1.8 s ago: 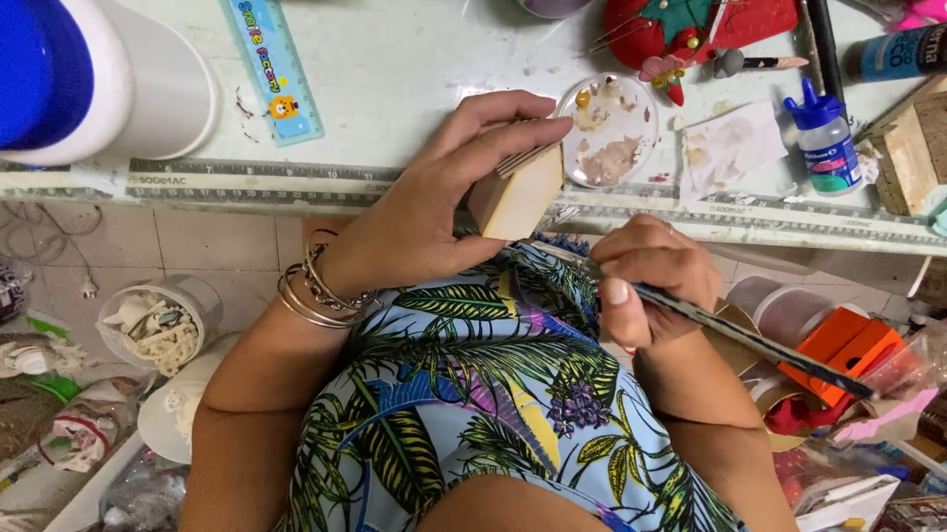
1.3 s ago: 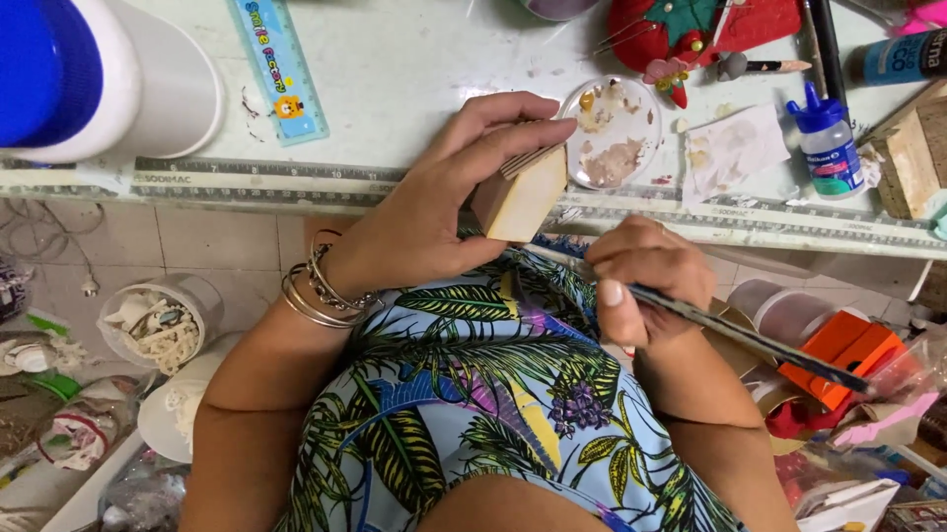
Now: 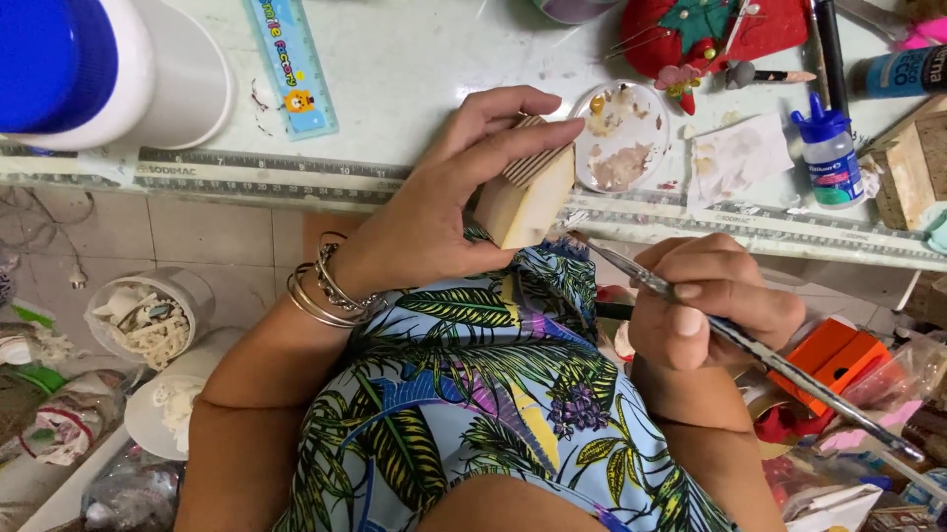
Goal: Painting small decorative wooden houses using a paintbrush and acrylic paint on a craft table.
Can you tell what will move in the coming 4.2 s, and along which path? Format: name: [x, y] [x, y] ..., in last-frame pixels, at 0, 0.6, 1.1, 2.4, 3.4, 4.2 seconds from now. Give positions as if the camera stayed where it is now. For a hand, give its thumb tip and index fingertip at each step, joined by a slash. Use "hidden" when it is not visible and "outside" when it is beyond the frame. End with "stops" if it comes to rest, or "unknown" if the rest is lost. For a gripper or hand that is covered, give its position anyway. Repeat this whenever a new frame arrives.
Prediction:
long dark paintbrush: [744, 343] [715, 365] [677, 346] [673, 334] [718, 325] [684, 315]
small wooden house with round attic window: [525, 192] [537, 167] [541, 170] [543, 172] [543, 171] [523, 184]
left hand: [530, 244]/[574, 128] [539, 212]/[546, 122] [514, 205]/[556, 124] [506, 203]/[562, 121] [527, 200]/[562, 123] [536, 175]/[516, 126]
right hand: [691, 304]/[683, 302] [644, 311]/[641, 313] [601, 293]/[602, 287] [596, 288]/[587, 286] [646, 281]/[633, 283] [635, 270]/[641, 261]

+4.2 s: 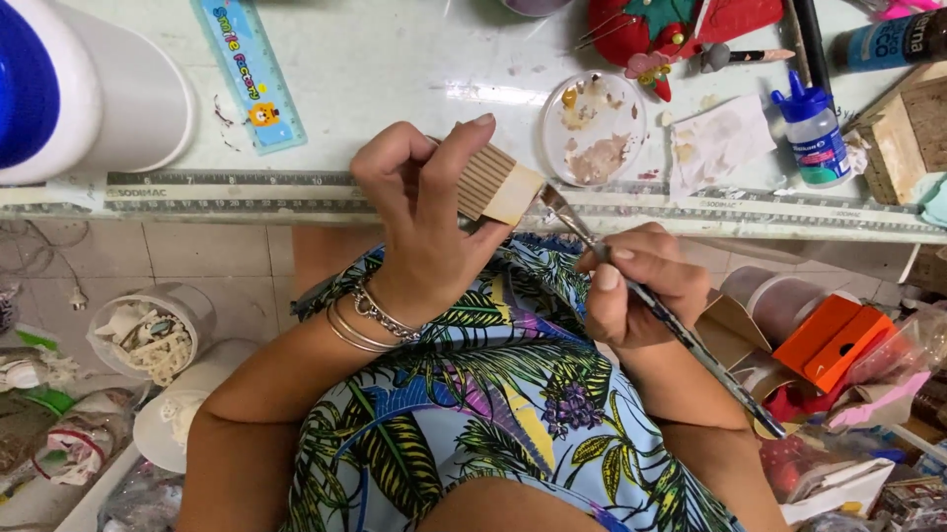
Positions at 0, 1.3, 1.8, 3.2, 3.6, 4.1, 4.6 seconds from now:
long dark paintbrush: [661, 310] [638, 326] [650, 319] [635, 298] [664, 288] [688, 337] [592, 211]
small wooden house with round attic window: [493, 185] [496, 178] [496, 177] [499, 174] [496, 174] [484, 178] [492, 224]
left hand: [509, 174]/[478, 128] [513, 183]/[478, 117] [506, 183]/[478, 115] [521, 195]/[470, 101] [532, 210]/[477, 118] [465, 199]/[499, 117] [478, 265]/[520, 165]
right hand: [610, 266]/[615, 257] [581, 273]/[582, 272] [588, 266]/[590, 257] [592, 255]/[591, 246] [624, 244]/[646, 246] [623, 293]/[620, 287] [542, 229]/[559, 176]

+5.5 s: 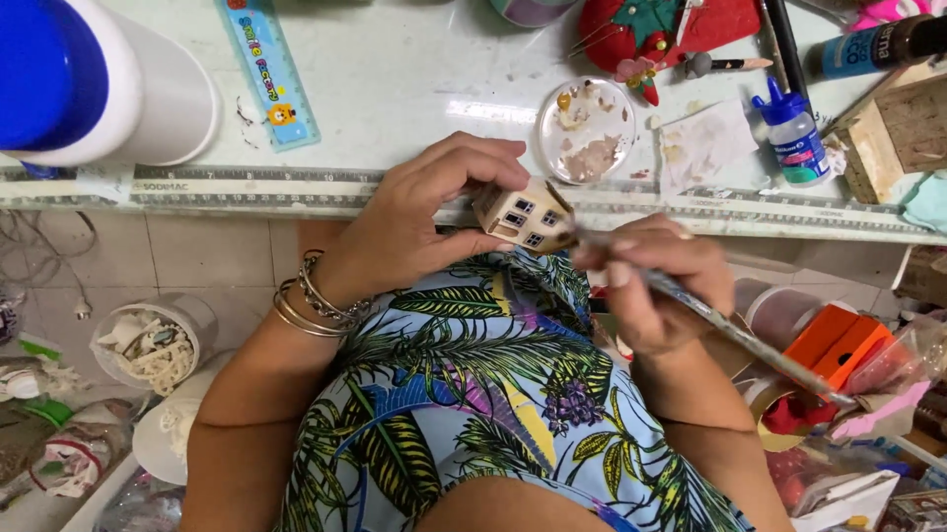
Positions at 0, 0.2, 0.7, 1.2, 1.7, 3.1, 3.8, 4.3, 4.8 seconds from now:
long dark paintbrush: [703, 310] [704, 308] [725, 283] [673, 212] [672, 211] [740, 234] [750, 287] [684, 320] [679, 324]
right hand: [620, 264]/[612, 251] [608, 258]/[598, 242] [661, 238]/[675, 223] [612, 145]/[616, 147] [605, 145]/[615, 140] [651, 175]/[655, 185] [652, 221]/[663, 212] [578, 247]/[561, 268] [560, 250]/[552, 265]

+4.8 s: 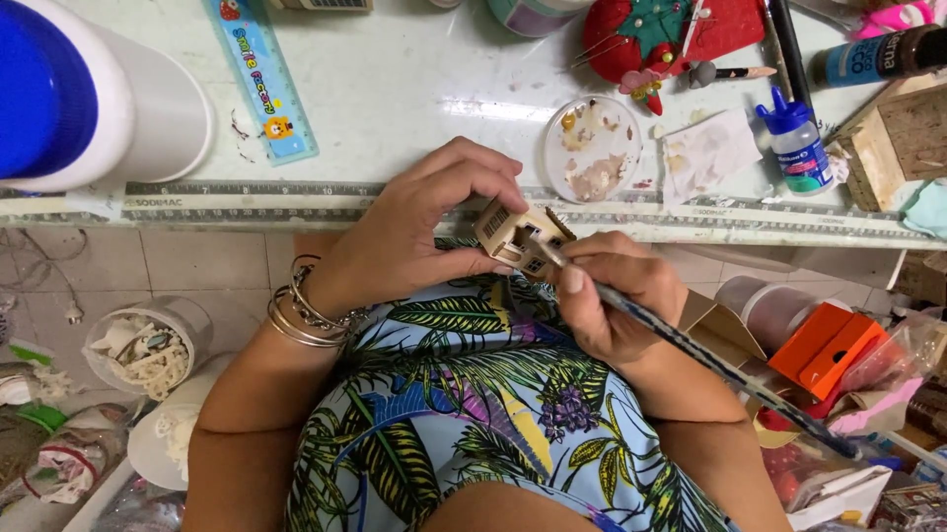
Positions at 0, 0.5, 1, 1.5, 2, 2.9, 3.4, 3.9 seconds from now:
long dark paintbrush: [690, 344] [694, 345] [688, 359] [764, 327] [625, 244] [714, 71] [687, 99] [659, 127]
small wooden house with round attic window: [524, 238] [524, 240] [524, 239] [535, 218] [523, 185] outside outside outside
left hand: [511, 264]/[522, 210] [513, 269]/[522, 211] [514, 262]/[524, 210] [515, 251]/[497, 187] [504, 231]/[457, 172] [509, 256]/[487, 257] [648, 465]/[671, 439] outside/[675, 502]
right hand: [567, 268]/[559, 281] [569, 264]/[562, 267] [567, 272]/[562, 282] [722, 286]/[722, 261] [546, 231]/[610, 190] outside unknown

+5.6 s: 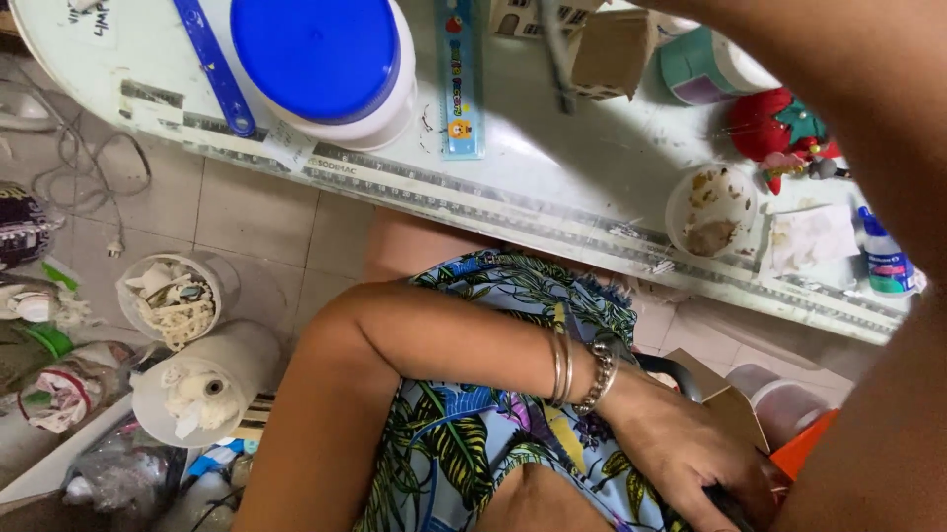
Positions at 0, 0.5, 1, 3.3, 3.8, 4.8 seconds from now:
long dark paintbrush: hidden hidden [897, 286] hidden [860, 280] [865, 278]
small wooden house with brown shutters: hidden hidden [748, 164] [696, 121] stops
left hand: outside outside outside [766, 471]/[736, 483] [681, 285]/[691, 246] [670, 284]/[691, 246]

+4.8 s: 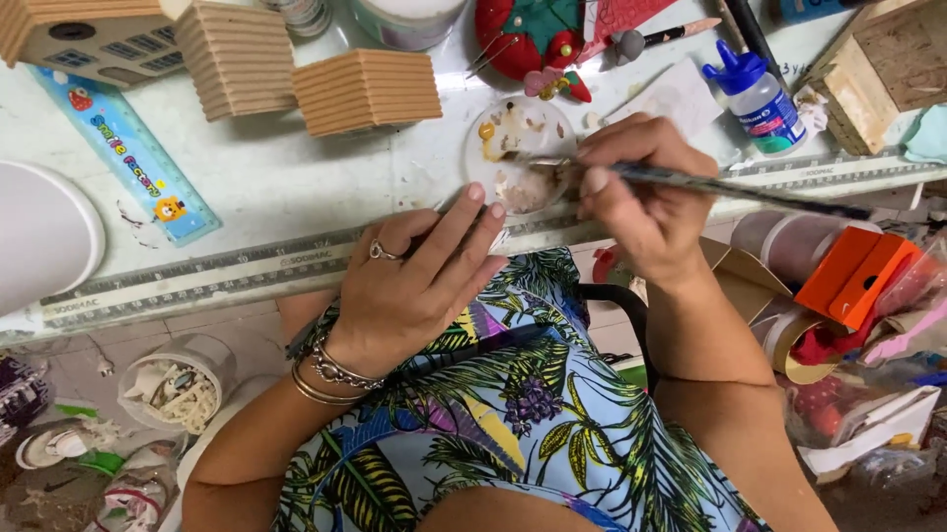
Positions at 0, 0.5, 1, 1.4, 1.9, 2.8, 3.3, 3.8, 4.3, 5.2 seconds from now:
long dark paintbrush: [688, 182] [679, 170] [692, 171] [688, 170] [729, 185] [664, 334] [566, 310] [543, 320] [564, 313] [507, 341]
small wooden house with brown shutters: [365, 92] [365, 92] [365, 92] [365, 92] [365, 92] [412, 237] [417, 236] [415, 232] [416, 235] [406, 220]
left hand: [508, 252]/[497, 210] [506, 253]/[497, 210] [506, 250]/[496, 209] [505, 251]/[494, 207] [484, 253]/[460, 222] [411, 254]/[349, 169] [420, 264]/[382, 173] [416, 263]/[382, 170] [421, 260]/[383, 172] [419, 249]/[347, 191]
right hand: [592, 168]/[587, 157] [609, 145]/[603, 129] [614, 148]/[609, 135] [605, 151]/[599, 137] [659, 159]/[658, 148] [581, 290]/[596, 283] [479, 260]/[485, 241] [469, 262]/[463, 258] [472, 264]/[474, 262] [415, 288]/[424, 272]

